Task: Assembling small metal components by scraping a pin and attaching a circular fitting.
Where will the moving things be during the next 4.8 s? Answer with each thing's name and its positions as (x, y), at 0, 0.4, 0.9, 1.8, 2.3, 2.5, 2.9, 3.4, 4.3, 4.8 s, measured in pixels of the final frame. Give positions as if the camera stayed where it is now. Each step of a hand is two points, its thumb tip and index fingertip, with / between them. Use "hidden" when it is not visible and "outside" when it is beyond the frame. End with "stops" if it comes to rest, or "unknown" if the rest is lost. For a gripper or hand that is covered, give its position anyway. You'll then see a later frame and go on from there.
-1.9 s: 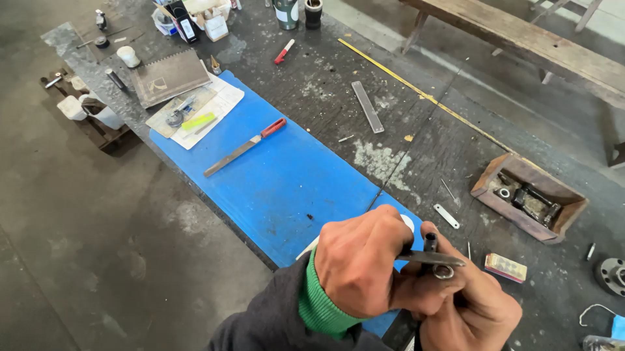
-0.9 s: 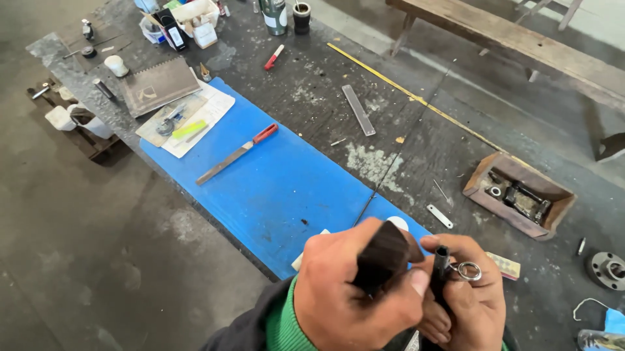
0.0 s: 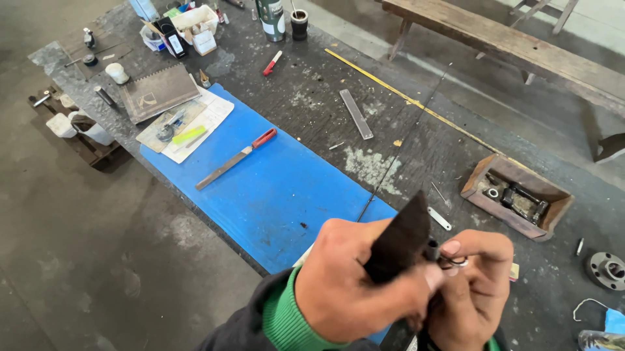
knife with dark steel blade: (398, 244) (385, 251) (392, 252) (374, 233) (438, 255) (450, 274) (436, 256) (425, 256) (425, 263) (419, 257)
black rod with metal ring guide: (432, 255) (417, 256) (425, 258) (415, 266) (435, 236) (429, 235) (415, 227) (410, 230) (404, 237) (402, 235)
left hand: (431, 276)/(417, 275) (417, 268)/(394, 267) (425, 273)/(409, 276) (414, 259)/(414, 256) (404, 279)/(410, 255) (412, 288)/(416, 253) (415, 283)/(400, 231) (398, 273)/(385, 234) (397, 286)/(379, 248) (389, 277)/(371, 244)
right hand: (455, 264)/(459, 248) (450, 277)/(447, 266) (454, 266)/(452, 257) (434, 284)/(410, 254) (449, 257)/(437, 249) (441, 258)/(437, 243) (435, 264)/(416, 228) (421, 270)/(399, 243) (414, 275)/(396, 253) (409, 270)/(387, 257)

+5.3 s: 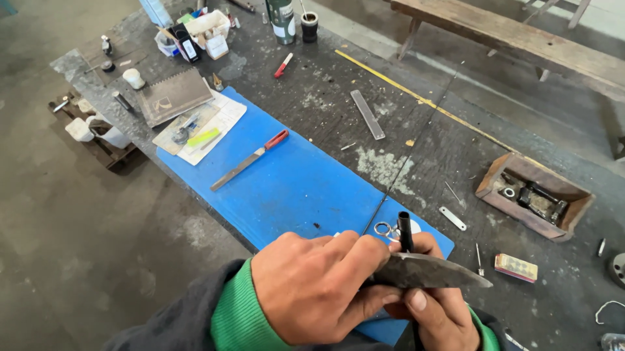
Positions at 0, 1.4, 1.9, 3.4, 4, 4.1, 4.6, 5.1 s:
knife with dark steel blade: (420, 271) (397, 259) (375, 274) (403, 282) (407, 287) (409, 288) (413, 291) (411, 279)
black rod with metal ring guide: (406, 243) (389, 235) (410, 239) (408, 251) (408, 253) (406, 254) (409, 255) (410, 250)
left hand: (395, 298)/(374, 260) (372, 283)/(349, 257) (372, 303)/(335, 259) (391, 308)/(342, 276) (393, 314)/(341, 282) (392, 317)/(344, 283) (397, 322)/(351, 280) (399, 298)/(343, 275)
right hand: (415, 294)/(398, 249) (402, 272)/(382, 293) (420, 246)/(392, 251) (429, 297)/(409, 267) (435, 299)/(415, 267) (436, 297)/(414, 267) (437, 298)/(414, 274) (436, 294)/(416, 267)

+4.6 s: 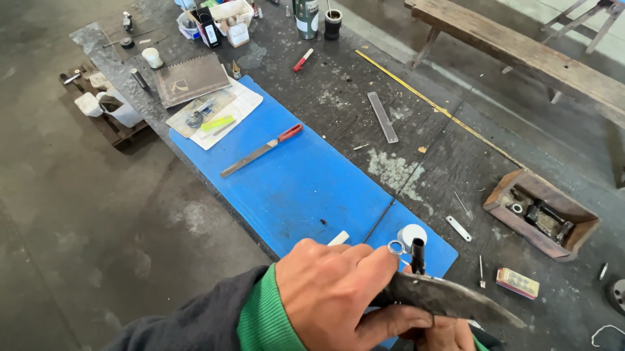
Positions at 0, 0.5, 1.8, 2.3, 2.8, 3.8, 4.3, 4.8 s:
knife with dark steel blade: (437, 295) (437, 283) (437, 281) (433, 278) (430, 271) (430, 280) (423, 276) (419, 268)
black rod with metal ring guide: (418, 263) (423, 257) (415, 252) (415, 250) (415, 248) (419, 253) (412, 251) (413, 247)
left hand: (420, 324)/(374, 279) (423, 301)/(367, 274) (419, 304)/(368, 272) (419, 304)/(368, 275) (415, 289)/(365, 263) (415, 303)/(364, 265) (407, 301)/(356, 266) (407, 283)/(352, 262)
right hand: (445, 308)/(422, 283) (448, 303)/(427, 274) (442, 294)/(413, 270) (443, 297)/(413, 259) (438, 294)/(416, 276) (442, 288)/(401, 260) (437, 301)/(421, 263) (435, 290)/(410, 280)

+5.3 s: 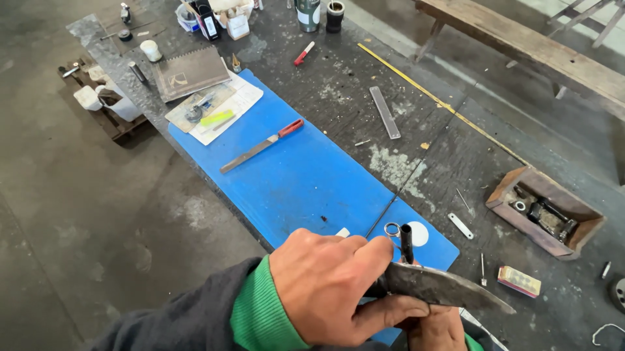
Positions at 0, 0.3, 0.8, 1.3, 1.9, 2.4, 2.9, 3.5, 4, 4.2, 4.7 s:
knife with dark steel blade: (433, 285) (430, 274) (420, 262) (429, 273) (434, 278) (440, 283) (441, 278) (436, 276) (426, 263) stops
black rod with metal ring guide: (407, 253) (409, 247) (408, 241) (413, 244) (417, 246) (419, 253) (420, 250) (412, 245) stops
left hand: (416, 315)/(369, 272) (416, 296)/(357, 272) (407, 279)/(351, 259) (416, 295)/(360, 265) (419, 301)/(362, 270) (423, 307)/(368, 267) (427, 302)/(367, 265) (423, 301)/(370, 266) (413, 285)/(361, 257) (412, 281)/(357, 259) (413, 293)/(361, 263)
right hand: (441, 306)/(412, 274) (441, 293)/(405, 270) (431, 277)/(393, 281) (438, 293)/(401, 270) (447, 302)/(407, 274) (441, 301)/(406, 278) (441, 296)/(409, 296) (441, 297)/(413, 263) (436, 290)/(418, 281) (432, 288)/(403, 288) (430, 281)/(411, 272)

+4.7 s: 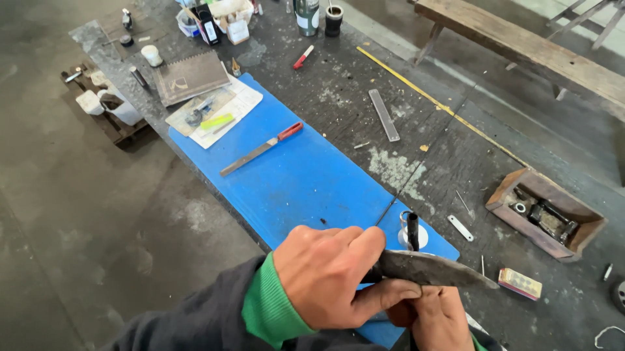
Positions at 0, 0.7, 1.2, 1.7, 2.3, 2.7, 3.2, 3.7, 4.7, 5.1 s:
knife with dark steel blade: (424, 269) (434, 277) (443, 285) (439, 279) (448, 288) (451, 285) (437, 273) (442, 281) (443, 274) (442, 273)
black rod with metal ring guide: (413, 241) (426, 251) (421, 253) (422, 249) (425, 251) (426, 247) (420, 241) (427, 251) (432, 247) (431, 245)
left hand: (412, 294)/(360, 265) (421, 290)/(361, 261) (428, 304)/(367, 267) (424, 302)/(367, 266) (432, 314)/(393, 253) (435, 304)/(385, 261) (425, 295)/(374, 257) (429, 303)/(371, 268) (429, 296)/(373, 259) (429, 295)/(371, 260)
right hand: (431, 281)/(412, 273) (444, 295)/(403, 289) (436, 295)/(395, 289) (426, 283)/(402, 278) (443, 292)/(411, 276) (455, 306)/(406, 297) (453, 295)/(426, 250) (462, 303)/(434, 268) (453, 297)/(418, 273) (449, 291)/(423, 265)

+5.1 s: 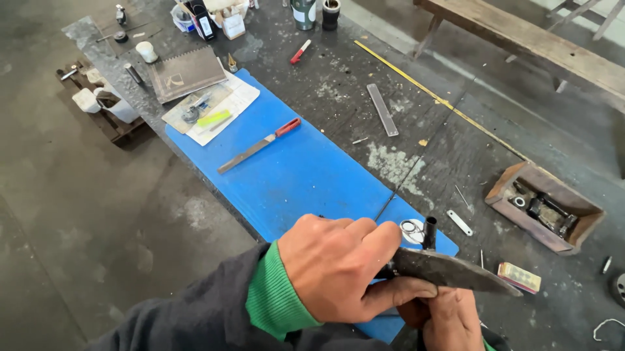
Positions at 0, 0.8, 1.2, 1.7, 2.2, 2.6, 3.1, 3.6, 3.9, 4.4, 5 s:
knife with dark steel blade: (439, 269) (437, 275) (439, 277) (429, 262) (433, 255) (395, 233) (442, 228) (418, 209) (418, 212) (434, 222) (443, 217)
black rod with metal ring guide: (430, 242) (415, 247) (415, 249) (424, 241) (423, 232) (448, 258) (455, 256) (468, 267) (468, 262) (469, 245) (462, 250)
left hand: (426, 292)/(369, 257) (424, 295)/(369, 262) (425, 303)/(368, 268) (420, 279)/(365, 256) (426, 275)/(370, 253) (435, 264)/(434, 248) (451, 251)/(437, 245) (444, 254)/(454, 252) (447, 248)/(453, 246) (457, 244)/(454, 235) (454, 237)/(450, 234)
right hand: (447, 287)/(422, 262) (442, 295)/(415, 275) (442, 293)/(410, 267) (442, 283)/(405, 283) (447, 283)/(416, 271) (461, 273)/(425, 251) (448, 272)/(431, 251) (490, 278)/(473, 315) (491, 290)/(448, 300) (458, 265)/(448, 256) (445, 259)/(449, 245)

